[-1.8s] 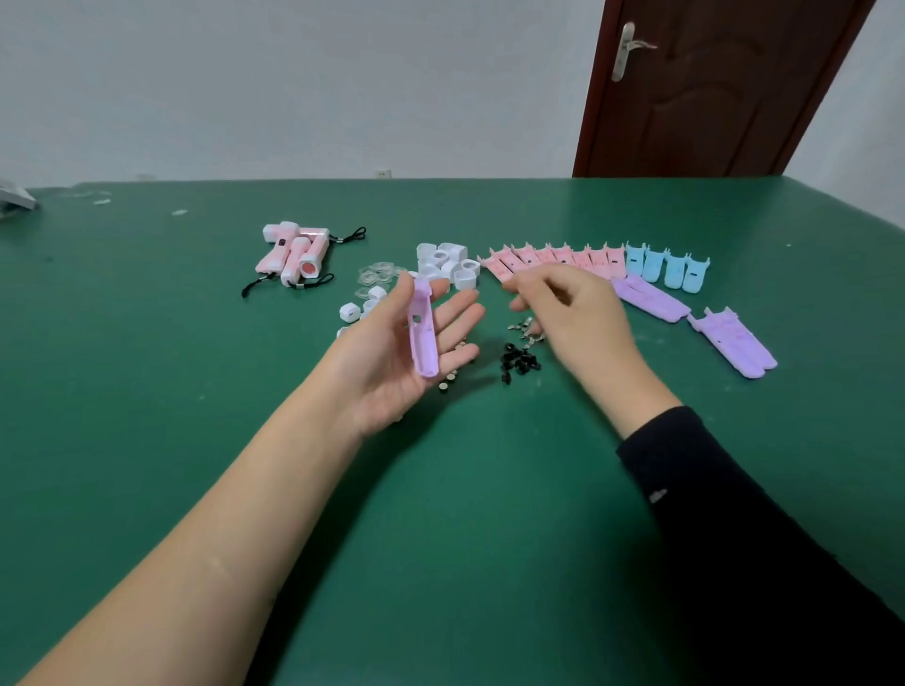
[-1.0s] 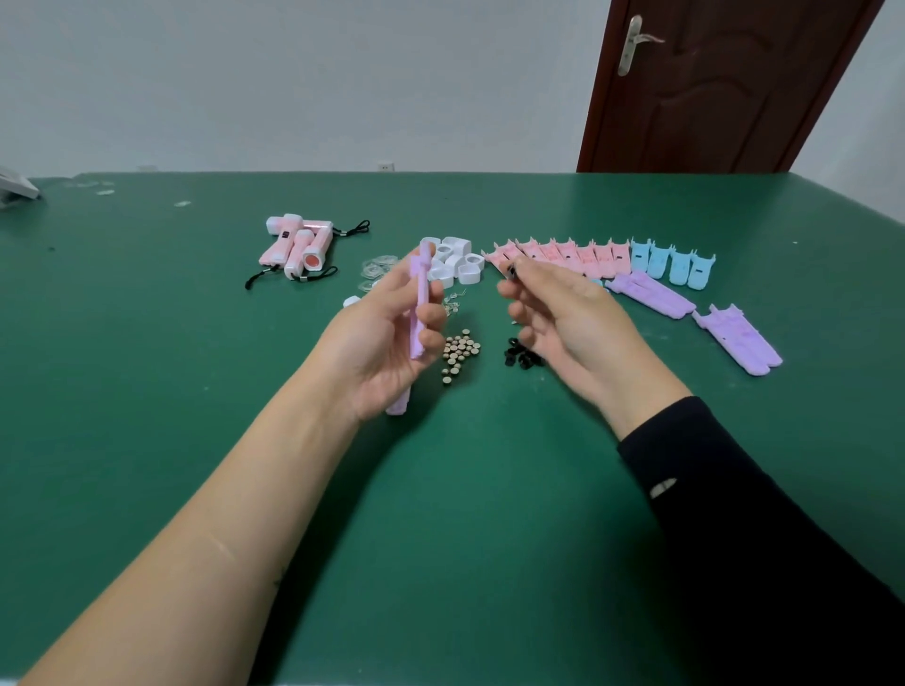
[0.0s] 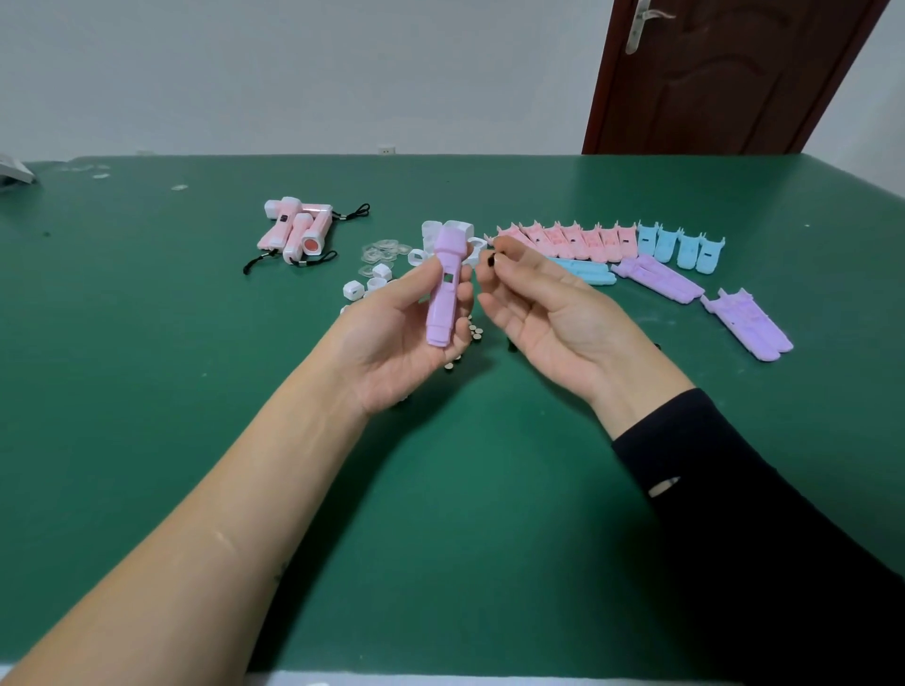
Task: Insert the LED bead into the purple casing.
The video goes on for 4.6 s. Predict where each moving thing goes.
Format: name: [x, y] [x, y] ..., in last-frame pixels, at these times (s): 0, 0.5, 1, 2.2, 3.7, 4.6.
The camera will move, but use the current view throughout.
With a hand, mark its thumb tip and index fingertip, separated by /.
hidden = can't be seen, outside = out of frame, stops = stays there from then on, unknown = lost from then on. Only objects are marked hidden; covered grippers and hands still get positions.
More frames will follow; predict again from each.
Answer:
purple casing half with switch hole: [445, 286] [462, 293] [455, 283] [464, 289] [470, 279] [470, 284]
small black switch button: [492, 260] [485, 267] [481, 263] [484, 280] [478, 287] [475, 280]
left hand: [443, 265]/[476, 264] [460, 278]/[474, 245] [469, 259]/[485, 259] [463, 297]/[462, 257] [468, 290]/[475, 251] [469, 290]/[481, 258]
right hand: [496, 268]/[492, 244] [492, 271]/[477, 257] [481, 269]/[481, 271] [489, 268]/[478, 280] [483, 274]/[472, 280] [481, 270]/[478, 271]

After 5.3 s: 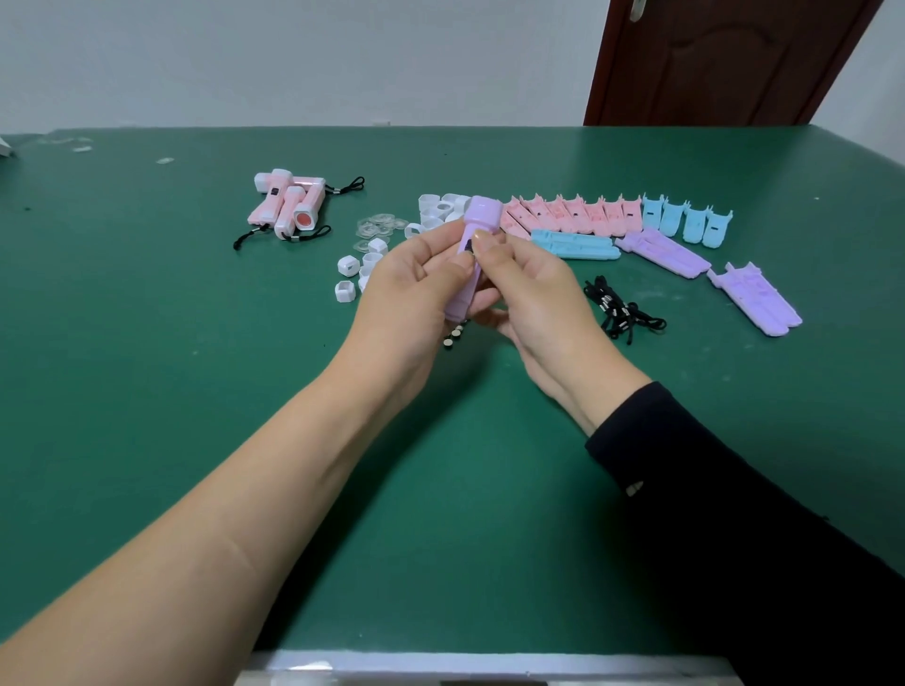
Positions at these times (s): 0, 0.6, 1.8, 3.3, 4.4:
purple casing half with switch hole: [470, 257] [469, 263] [464, 276] [611, 356] [568, 332]
purple casing half with battery slot: hidden hidden hidden [408, 294] [434, 277]
small black switch button: [468, 248] hidden hidden [601, 347] hidden
left hand: [465, 261]/[482, 233] [466, 253]/[487, 236] [464, 258]/[488, 249] [415, 264]/[412, 301] [439, 270]/[438, 273]
right hand: [471, 239]/[459, 263] [469, 248]/[452, 267] [484, 235]/[465, 207] [584, 301]/[581, 305] [535, 297]/[534, 304]

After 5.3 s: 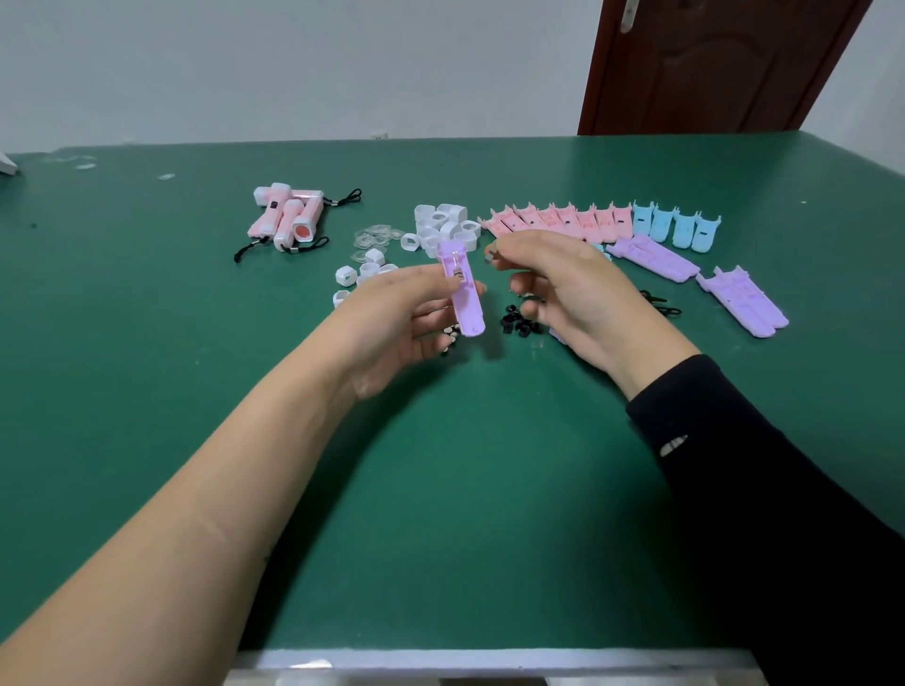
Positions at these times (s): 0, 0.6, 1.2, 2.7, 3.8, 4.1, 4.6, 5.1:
small LED bead with metal leads: [491, 256] [476, 264] [475, 267] [472, 250] [470, 265] [469, 261] [468, 258] [467, 252]
left hand: [461, 284]/[478, 279] [463, 296]/[491, 278] [464, 298]/[492, 287] [473, 281]/[487, 301] [465, 290]/[495, 274] [473, 294]/[494, 277] [474, 291]/[493, 278] [476, 284]/[492, 270]
right hand: [496, 247]/[488, 252] [480, 257]/[475, 265] [478, 261]/[475, 269] [462, 269]/[475, 279] [469, 264]/[471, 274] [470, 261]/[462, 270] [469, 261]/[463, 270] [474, 259]/[468, 264]

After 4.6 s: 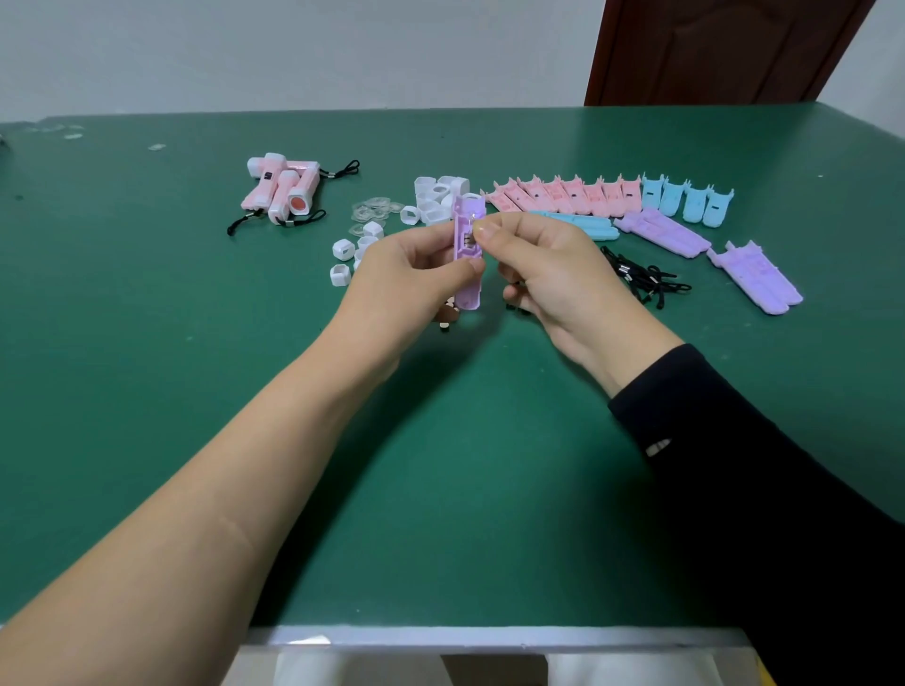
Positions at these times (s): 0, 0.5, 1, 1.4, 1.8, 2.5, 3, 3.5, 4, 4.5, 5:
small LED bead with metal leads: [471, 228] [470, 222] [468, 221] [473, 228] [477, 221] [473, 235] [469, 241] [467, 243] [476, 213] [482, 201] [473, 210]
left hand: [477, 263]/[497, 250] [479, 256]/[496, 241] [477, 261]/[495, 240] [467, 264]/[492, 224] [471, 259]/[494, 214] [466, 268]/[494, 238] [462, 278]/[489, 260] [458, 283]/[490, 262] [482, 258]/[494, 239] [484, 262]/[490, 245] [489, 265]/[514, 260]
right hand: [471, 231]/[466, 241] [477, 229]/[471, 234] [474, 234]/[474, 217] [476, 246]/[474, 245] [484, 239]/[478, 237] [479, 251]/[476, 248] [473, 257]/[473, 255] [471, 263]/[471, 257] [473, 230]/[467, 225] [467, 235]/[458, 231] [484, 213]/[458, 223]

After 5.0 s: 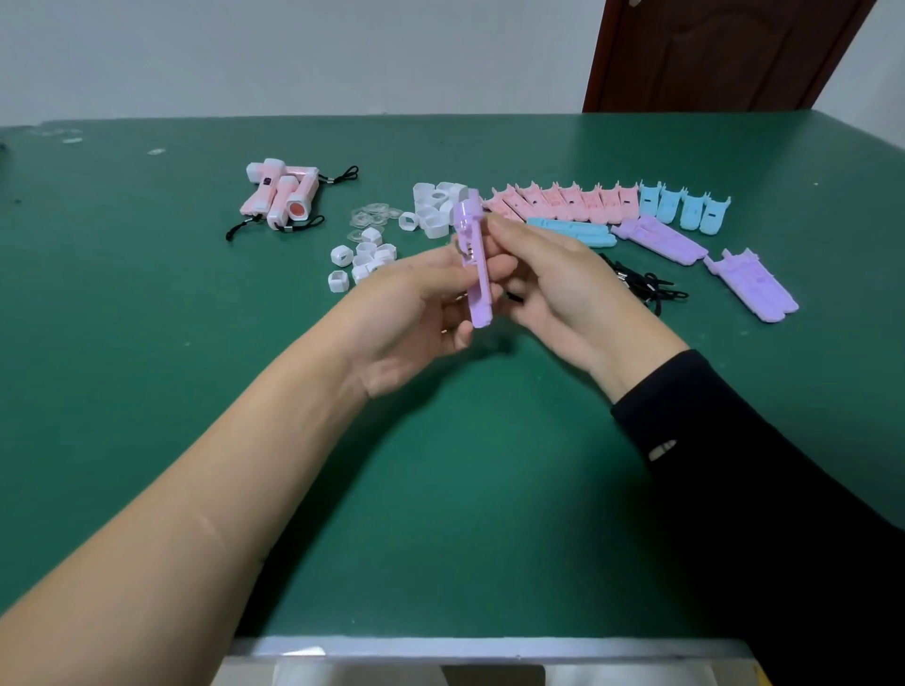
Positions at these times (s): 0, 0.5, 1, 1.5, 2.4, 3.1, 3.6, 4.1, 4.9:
purple casing half with battery slot: [475, 257] [471, 259] [463, 261] [462, 258] [470, 264] [461, 263] [418, 254] [431, 258] [454, 258]
small LED bead with metal leads: [471, 218] [479, 223] [475, 218] [469, 235] hidden [467, 238] [454, 231] [440, 224] [438, 231]
left hand: [486, 273]/[511, 268] [472, 225]/[508, 252] [461, 234]/[483, 256] [457, 239]/[472, 280] [463, 247]/[466, 299] [452, 248]/[482, 274] [416, 240]/[448, 248] [431, 239]/[461, 256] [476, 255]/[461, 276]
right hand: [482, 221]/[456, 231] [478, 222]/[461, 211] [471, 233]/[452, 219] [477, 228]/[469, 198] [473, 245]/[474, 223] [475, 233]/[473, 199] [480, 234]/[475, 221] [471, 247]/[464, 234] [464, 263]/[456, 265]

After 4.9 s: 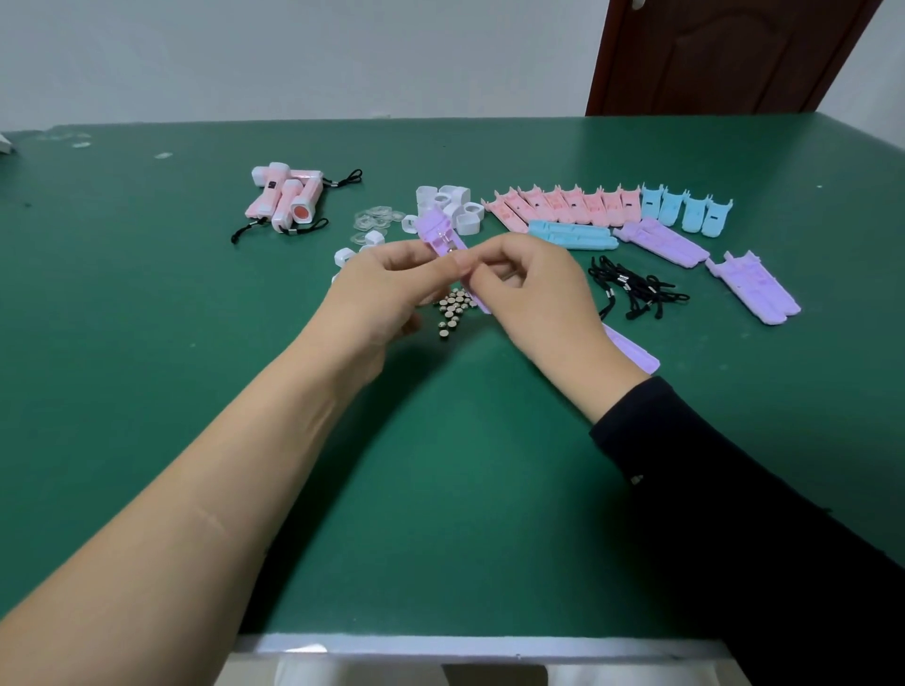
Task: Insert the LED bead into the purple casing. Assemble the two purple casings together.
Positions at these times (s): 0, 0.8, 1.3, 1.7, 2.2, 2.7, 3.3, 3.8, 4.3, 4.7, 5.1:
purple casing half with battery slot: [455, 260] [427, 257] [391, 320] [390, 332] [390, 335] [395, 334] [397, 331] [398, 330] [398, 330] [399, 331] [396, 321]
small LED bead with metal leads: [440, 233] [412, 231] [394, 293] hidden hidden hidden hidden [400, 308] [400, 308] hidden hidden
black wrist lanyard: hidden hidden hidden hidden hidden hidden hidden [600, 266] [627, 246] [605, 245] [609, 237]
left hand: [477, 258]/[462, 279] [439, 254]/[411, 213] [403, 302]/[401, 260] [407, 315]/[393, 275] [400, 312]/[394, 314] [407, 309]/[399, 312] [413, 300]/[402, 306] [399, 274]/[401, 281] [408, 265]/[413, 274] [432, 292]/[381, 285] [405, 297]/[384, 312]
right hand: [465, 265]/[458, 268] [440, 277]/[440, 263] [543, 252]/[525, 239] [547, 252]/[527, 239] [602, 234]/[582, 217] [671, 226]/[658, 202] [648, 250]/[628, 250] [610, 254]/[604, 277] [627, 212]/[620, 214] [580, 240]/[582, 243] [594, 238]/[588, 256]

